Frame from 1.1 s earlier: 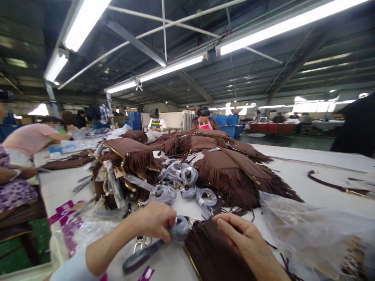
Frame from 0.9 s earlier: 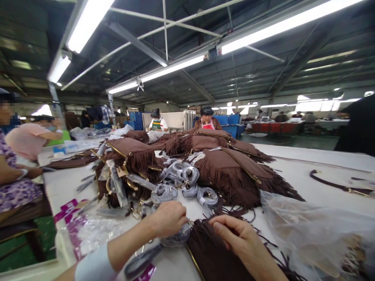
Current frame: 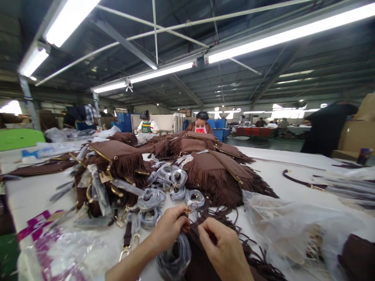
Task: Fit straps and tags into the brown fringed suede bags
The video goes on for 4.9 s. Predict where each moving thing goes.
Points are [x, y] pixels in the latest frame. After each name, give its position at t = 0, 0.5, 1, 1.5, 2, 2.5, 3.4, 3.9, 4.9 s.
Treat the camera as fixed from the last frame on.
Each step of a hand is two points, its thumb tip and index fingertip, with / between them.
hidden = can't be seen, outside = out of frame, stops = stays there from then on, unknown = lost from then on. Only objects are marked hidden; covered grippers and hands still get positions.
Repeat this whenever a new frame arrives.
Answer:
brown fringed suede bag: [214, 256] [228, 260] [227, 264] outside outside outside outside [248, 280] outside
coiled plastic-wrapped strap with gold clasps: [174, 254] [179, 263] [175, 263] outside outside outside outside outside outside
left hand: [186, 222]/[190, 217] [191, 229]/[196, 221] [190, 222]/[198, 227] [219, 214]/[227, 212] outside [205, 240]/[207, 240] [202, 224]/[202, 230] [198, 228]/[203, 226] [204, 242]/[207, 249]
right hand: [202, 226]/[204, 242] [202, 230]/[200, 243] [201, 226]/[195, 230] [212, 228]/[212, 240] [245, 271]/outside outside [209, 262]/[209, 280] [208, 258]/[203, 266] [206, 253]/[207, 263]

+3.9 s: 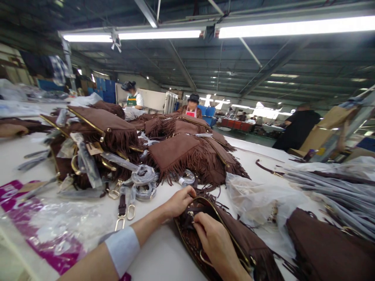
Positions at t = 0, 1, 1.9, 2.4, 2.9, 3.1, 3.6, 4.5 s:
brown fringed suede bag: [230, 237] [233, 240] [232, 244] [228, 232] [228, 225] [227, 227] [226, 229] [230, 228]
coiled plastic-wrapped strap with gold clasps: [200, 251] [204, 251] [199, 253] [195, 242] [198, 236] [198, 240] [197, 241] [198, 243]
left hand: [190, 201]/[195, 199] [197, 211]/[199, 216] [200, 193]/[198, 203] [199, 208]/[197, 213] [199, 205]/[195, 209] [198, 203]/[195, 207] [197, 201]/[194, 201] [193, 204]/[194, 206]
right hand: [199, 223]/[195, 228] [199, 219]/[200, 227] [209, 191]/[202, 191] [199, 183]/[195, 185] [200, 192]/[197, 203] [198, 194]/[198, 204] [198, 195]/[196, 202] [198, 197]/[196, 208]

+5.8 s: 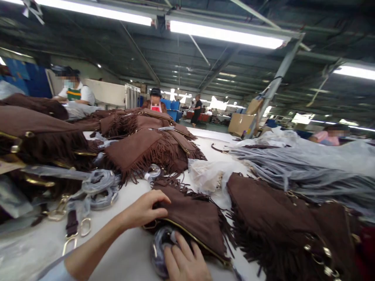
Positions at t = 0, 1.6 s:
brown fringed suede bag: [190, 217] [182, 212]
left hand: [166, 211]/[170, 208] [117, 218]/[122, 220]
right hand: [164, 260]/[163, 251] [194, 243]/[186, 243]

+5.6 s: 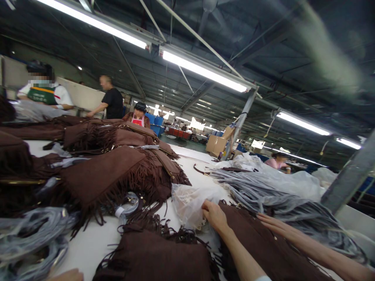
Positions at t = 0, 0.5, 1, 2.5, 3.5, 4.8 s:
brown fringed suede bag: [158, 256] [158, 256] [158, 256] [176, 264] [175, 258] [173, 260]
brown paper hang tag with string: hidden [211, 209] [210, 204] outside outside outside
right hand: [200, 208]/[202, 210] [214, 203]/[215, 209] [219, 200]/[223, 207] outside outside outside

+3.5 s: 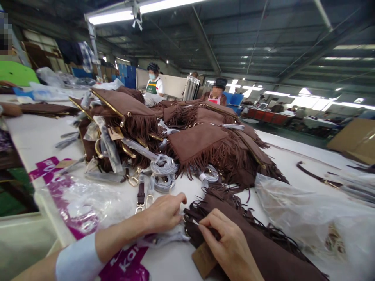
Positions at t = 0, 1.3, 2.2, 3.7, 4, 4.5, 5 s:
brown fringed suede bag: [252, 242] [249, 241] [246, 239] [244, 247] [247, 249] stops
left hand: [177, 215]/[186, 207] [175, 216]/[175, 215] [177, 213]/[174, 214] [169, 210]/[173, 210] [168, 211]/[173, 211] [170, 209]/[169, 214] [169, 208]/[168, 210]
right hand: [204, 224]/[202, 234] [193, 212]/[191, 221] [190, 212]/[187, 219] [189, 209]/[188, 215] [187, 211]/[187, 216] [187, 212]/[186, 218] [187, 212]/[186, 220]

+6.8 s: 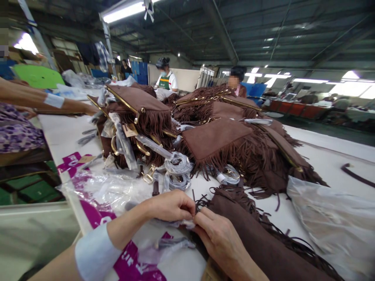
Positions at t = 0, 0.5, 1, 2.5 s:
brown paper hang tag with string: [212, 272] [210, 258] [207, 245] [191, 217]
left hand: [187, 220]/[189, 224] [187, 199]/[189, 202] [193, 203]/[194, 204] [189, 189]/[189, 190]
right hand: [195, 224]/[194, 231] [197, 226]/[196, 215] [200, 206]/[201, 217] [201, 215]/[203, 216]

